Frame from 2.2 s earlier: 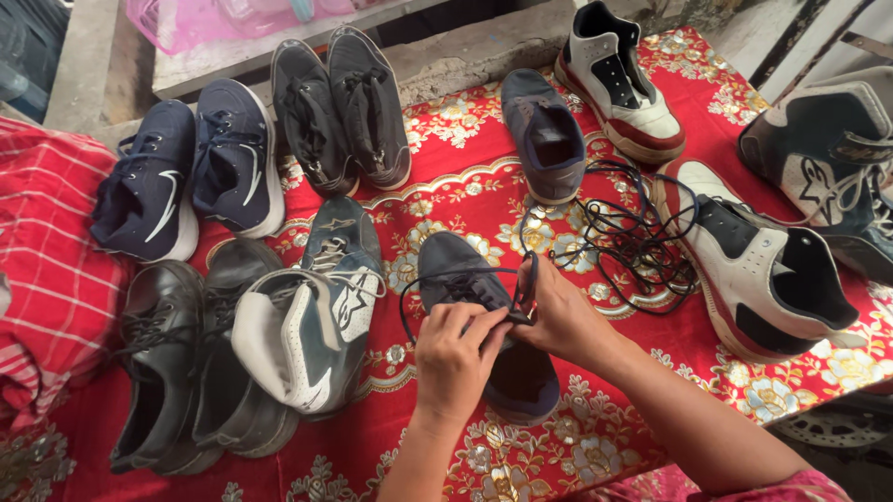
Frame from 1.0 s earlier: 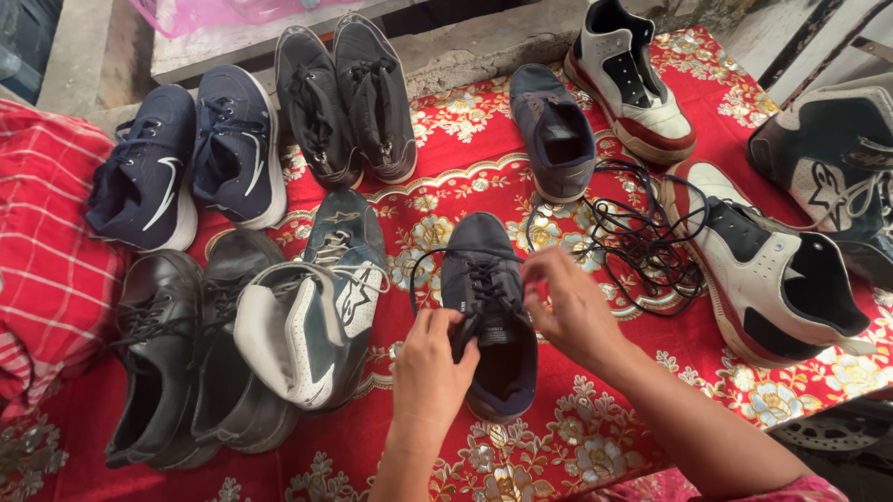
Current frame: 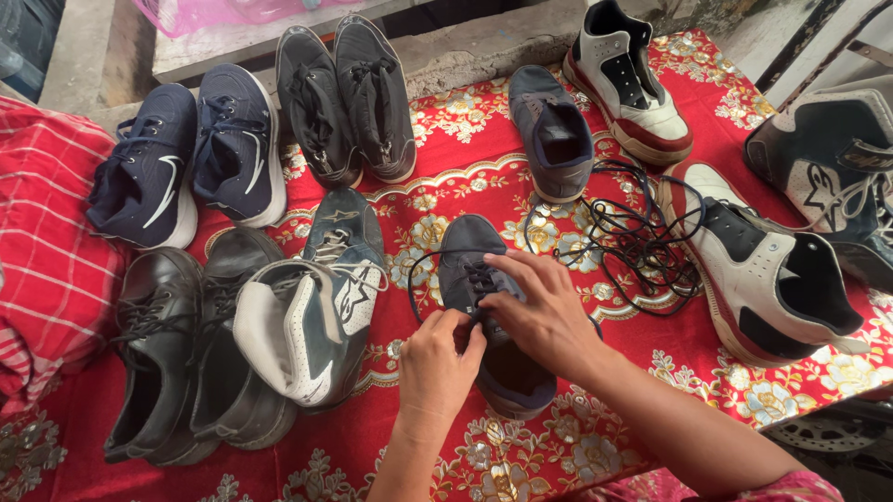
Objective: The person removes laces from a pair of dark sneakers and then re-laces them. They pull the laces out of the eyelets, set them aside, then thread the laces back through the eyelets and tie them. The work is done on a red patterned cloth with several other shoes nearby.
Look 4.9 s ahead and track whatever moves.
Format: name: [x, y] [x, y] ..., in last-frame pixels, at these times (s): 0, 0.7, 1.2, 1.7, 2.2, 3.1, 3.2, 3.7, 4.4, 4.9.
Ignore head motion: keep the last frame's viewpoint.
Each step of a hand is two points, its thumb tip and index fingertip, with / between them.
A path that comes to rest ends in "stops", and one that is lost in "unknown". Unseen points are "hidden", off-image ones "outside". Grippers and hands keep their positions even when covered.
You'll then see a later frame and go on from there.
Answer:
dark navy shoelace: [480, 279] [481, 285] [504, 288] [508, 297] [482, 297] [482, 287] [491, 287] [499, 300] [493, 290] [493, 290]
left hand: [478, 325]/[466, 327] [473, 324]/[461, 320] [467, 322]/[455, 319] [468, 321]/[455, 317] [467, 320]/[456, 316] [462, 314]/[450, 313] [464, 314]/[452, 315] [460, 315]/[451, 299] [474, 314]/[473, 297] [497, 336]/[482, 331]
right hand: [493, 318]/[487, 303] [491, 338]/[483, 310] [537, 273]/[537, 275] [565, 288]/[541, 265] [493, 324]/[488, 304] [488, 306]/[491, 295] [512, 273]/[512, 263] [525, 259]/[532, 250] [502, 323]/[496, 310] [511, 306]/[504, 303]

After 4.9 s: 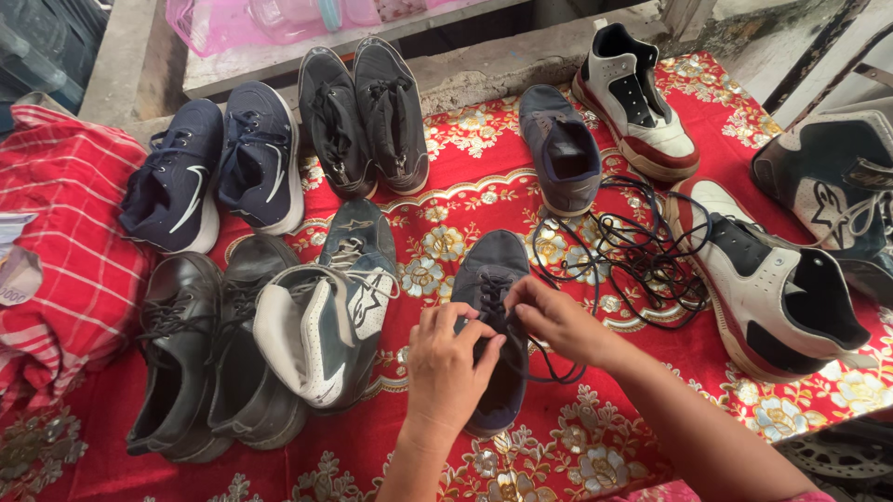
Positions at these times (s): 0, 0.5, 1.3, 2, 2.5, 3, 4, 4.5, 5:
dark navy sneaker: [497, 329] [496, 332] [487, 315] [479, 325] stops
dark navy shoelace: [500, 296] [546, 279] [484, 284] [468, 301] [472, 294] [429, 321] [453, 316] [467, 298] [473, 291]
left hand: [502, 340]/[488, 335] [495, 347]/[474, 342] [481, 318]/[475, 300] [428, 324]/[436, 320] [495, 329]/[486, 322] [323, 322]/[325, 319] [403, 308]/[393, 278] [453, 328]/[447, 305] [486, 323]/[478, 309]
right hand: [516, 312]/[510, 310] [643, 207]/[659, 181] [515, 327]/[529, 302] [507, 339]/[518, 307] [508, 338]/[517, 304] [508, 338]/[516, 304] [512, 338]/[517, 303] [518, 317]/[526, 285] [504, 326]/[512, 296]

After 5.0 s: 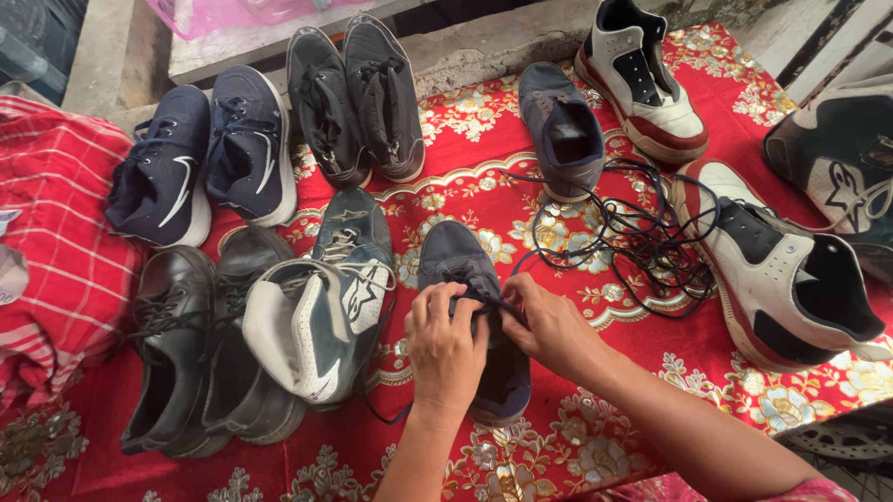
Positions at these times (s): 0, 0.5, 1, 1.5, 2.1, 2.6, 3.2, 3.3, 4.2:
dark navy sneaker: [477, 318] [476, 320] [477, 320] [474, 325] [478, 319] [487, 296] [482, 297] [485, 300] [504, 306]
dark navy shoelace: [470, 284] [468, 288] [472, 291] [468, 294] [470, 284] [409, 311] [454, 281] [471, 284] [498, 272]
left hand: [484, 317]/[476, 303] [451, 304]/[442, 300] [490, 318]/[481, 307] [437, 307]/[445, 289] [493, 317]/[487, 303] [297, 321]/[294, 307] [489, 319]/[464, 306] [472, 308]/[456, 299] [464, 307]/[453, 299]
right hand: [503, 319]/[511, 288] [506, 319]/[516, 293] [501, 324]/[509, 297] [501, 320]/[511, 296] [502, 319]/[512, 294] [519, 290]/[532, 269] [498, 312]/[477, 272] [502, 309]/[480, 279] [609, 213]/[616, 196]

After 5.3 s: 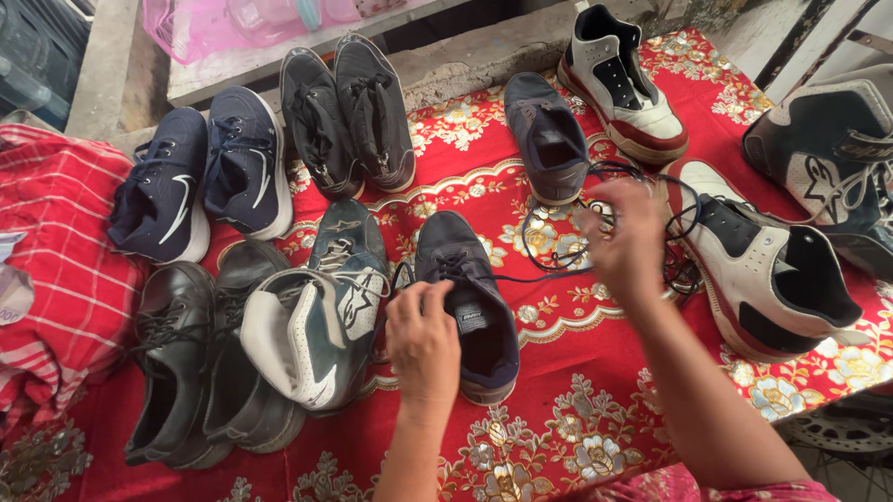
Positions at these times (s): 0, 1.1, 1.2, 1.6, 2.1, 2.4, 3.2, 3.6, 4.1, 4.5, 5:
dark navy shoelace: [481, 276] [454, 271] [444, 277] [448, 279] [461, 276] [415, 284] [448, 271] [447, 273] [446, 274] [439, 278] [463, 265]
left hand: [444, 312]/[443, 285] [457, 293]/[446, 290] [412, 286]/[417, 294] [431, 277]/[427, 269] [456, 285]/[447, 285] [304, 298]/[297, 292] [433, 288]/[436, 285] [467, 310]/[434, 297] [439, 300]/[428, 297] stops
right hand: [583, 214]/[596, 196] [499, 288]/[504, 265] [499, 288]/[503, 264] [491, 302]/[494, 278] [496, 295]/[498, 273] [499, 290]/[502, 269] [501, 288]/[504, 265] [504, 286]/[508, 265] [488, 298]/[471, 276] [456, 294]/[456, 283] [555, 223]/[554, 198]

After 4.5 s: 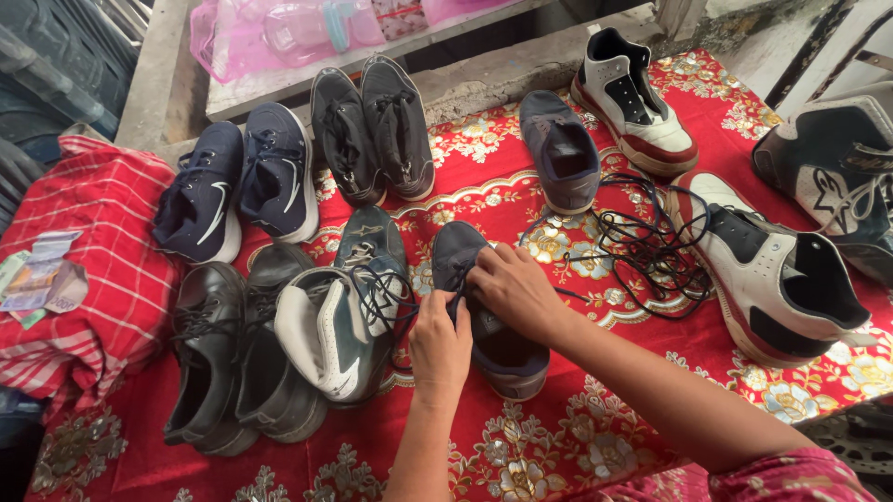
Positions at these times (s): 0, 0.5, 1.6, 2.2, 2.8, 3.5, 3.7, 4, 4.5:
dark navy sneaker: [486, 310] [493, 307] [495, 305] [497, 305] [502, 307] stops
dark navy shoelace: [459, 278] [482, 268] [489, 266] [471, 268] [468, 268] [449, 269] [466, 273] [475, 270] [481, 267]
left hand: [462, 299]/[450, 298] [462, 299]/[452, 296] [463, 298]/[454, 291] [464, 298]/[457, 289] [483, 299]/[479, 284] [414, 286]/[389, 266] [483, 297]/[446, 265] [486, 304]/[476, 267] [497, 278]/[489, 276]
right hand: [476, 293]/[476, 283] [571, 228]/[569, 204] [571, 232]/[558, 212] [489, 269]/[492, 268] [498, 260]/[492, 253] [497, 285]/[502, 260] [507, 289]/[520, 280] [515, 294]/[526, 285] [518, 290]/[528, 266]

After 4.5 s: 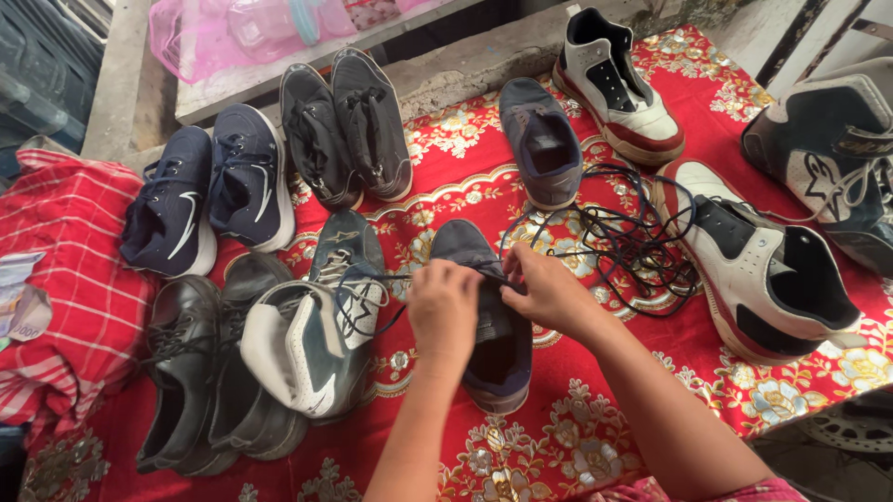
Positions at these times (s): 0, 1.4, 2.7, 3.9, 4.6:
dark navy shoelace: [460, 269] [458, 274] [445, 273] [488, 252] [477, 252]
left hand: [476, 281]/[469, 279] [480, 293]/[475, 281] [445, 295]/[429, 288] [451, 285]/[452, 275] [449, 284]/[449, 276]
right hand: [499, 292]/[508, 267] [497, 295]/[504, 272] [511, 288]/[513, 270] [544, 210]/[556, 208] [492, 265]/[490, 250]

